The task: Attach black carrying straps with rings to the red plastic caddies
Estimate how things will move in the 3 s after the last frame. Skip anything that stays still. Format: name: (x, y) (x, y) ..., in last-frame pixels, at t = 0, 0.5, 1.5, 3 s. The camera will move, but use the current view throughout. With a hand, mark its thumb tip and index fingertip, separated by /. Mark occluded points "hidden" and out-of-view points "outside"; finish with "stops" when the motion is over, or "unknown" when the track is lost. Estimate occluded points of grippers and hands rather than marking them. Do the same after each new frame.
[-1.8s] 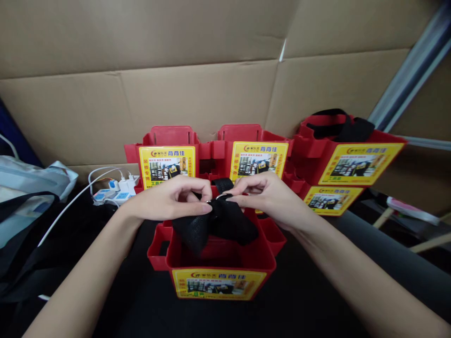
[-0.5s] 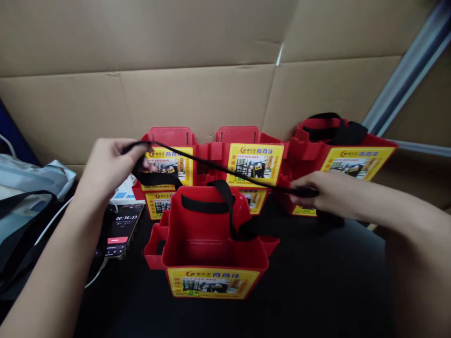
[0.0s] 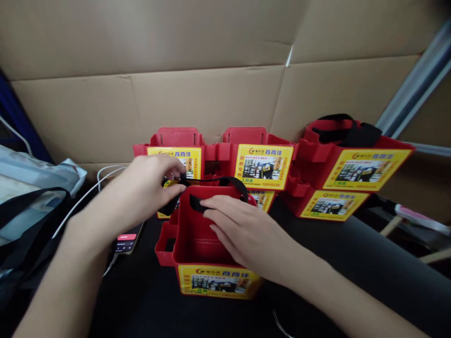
red plastic caddy with yellow label: (215, 249) (217, 246) (209, 249) (201, 257)
black strap with metal ring: (211, 188) (213, 210) (216, 261) (205, 233)
left hand: (180, 185)/(179, 171) (184, 187)/(184, 190) (189, 191)/(185, 194) (181, 204)/(184, 205)

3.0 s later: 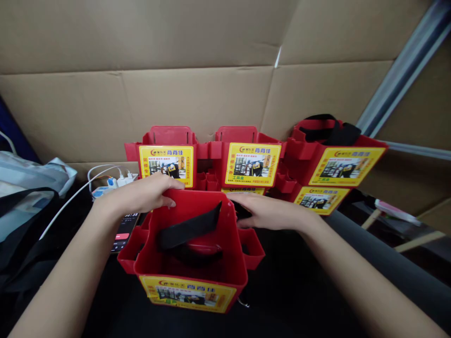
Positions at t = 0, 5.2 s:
red plastic caddy with yellow label: (192, 252) (161, 198)
red plastic caddy with yellow label: (335, 158) (246, 287)
black strap with metal ring: (330, 131) (249, 227)
left hand: (173, 202)/(176, 203) (236, 294)/(255, 309)
right hand: (235, 221)/(225, 213) (299, 256)/(290, 266)

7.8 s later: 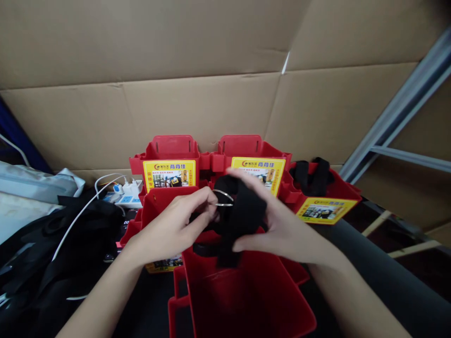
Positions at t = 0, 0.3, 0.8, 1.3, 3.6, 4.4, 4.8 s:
red plastic caddy with yellow label: (243, 286) (243, 286) (243, 286) (243, 286) (244, 302) (251, 301) (251, 305)
black strap with metal ring: (236, 214) (233, 218) (271, 212) (262, 229) (232, 255) (250, 280) (238, 269)
left hand: (214, 212)/(213, 217) (226, 228)/(228, 208) (119, 168)/(113, 177) (191, 216)/(193, 202) (216, 234)/(218, 241) (210, 238)/(209, 244) (209, 239)/(212, 248)
right hand: (230, 237)/(228, 173) (243, 231)/(247, 208) (351, 158)/(348, 152) (282, 228)/(273, 219) (271, 283)/(241, 280) (301, 234)/(278, 221) (273, 234)/(274, 243)

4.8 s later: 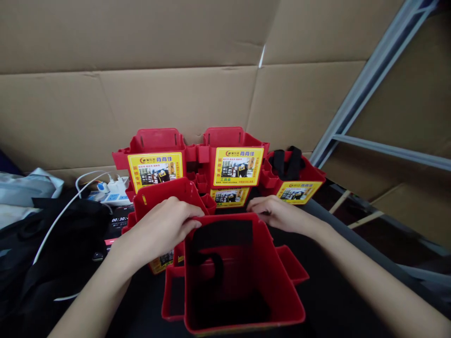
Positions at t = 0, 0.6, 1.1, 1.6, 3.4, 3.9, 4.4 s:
red plastic caddy with yellow label: (236, 274) (235, 278) (236, 274) (236, 277) (288, 271) (271, 242) (262, 227)
black strap with metal ring: (225, 249) (227, 253) (239, 251) (242, 271) (364, 222) hidden (13, 228)
left hand: (197, 223)/(200, 231) (196, 222)/(198, 232) (196, 222)/(198, 230) (198, 222)/(198, 228) (407, 285)/(344, 153) unknown
right hand: (255, 215)/(256, 222) (259, 214)/(256, 219) (258, 210)/(251, 210) (250, 218)/(246, 223) unknown

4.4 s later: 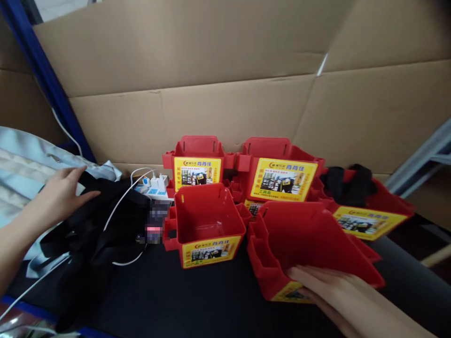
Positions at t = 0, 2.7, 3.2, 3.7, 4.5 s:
red plastic caddy with yellow label: (310, 253) (303, 227) stops
red plastic caddy with yellow label: (363, 208) (238, 277) (237, 289) stops
black strap with metal ring: (349, 184) (229, 245) (232, 264) (227, 231) (232, 231)
left hand: (103, 188)/(103, 168) (224, 305)/(235, 316) (245, 270)/(246, 274) (229, 207)/(220, 217) (240, 218)/(247, 224)
right hand: (318, 286)/(284, 274) (251, 331)/(246, 337) (301, 270)/(288, 252) (248, 212)/(234, 189) (255, 213)/(249, 214)

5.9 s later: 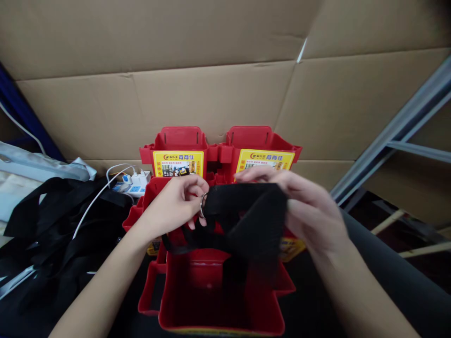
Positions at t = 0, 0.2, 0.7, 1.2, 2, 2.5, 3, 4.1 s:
red plastic caddy with yellow label: (218, 291) (218, 291) (218, 291) (218, 291) (215, 283) (214, 292) (216, 281) (214, 279)
black strap with metal ring: (240, 218) (209, 220) (256, 199) (224, 212) (248, 279) (178, 291) hidden (251, 272)
left hand: (209, 202)/(210, 197) (216, 197)/(214, 193) (196, 194)/(196, 201) (158, 182)/(162, 173) (183, 218)/(182, 225) (184, 219)/(183, 226) (184, 220)/(184, 226) (191, 223)/(188, 228)
right hand: (275, 200)/(267, 199) (225, 233)/(218, 181) (289, 169)/(293, 167) (275, 195)/(258, 193) outside (199, 266)/(183, 260) unknown

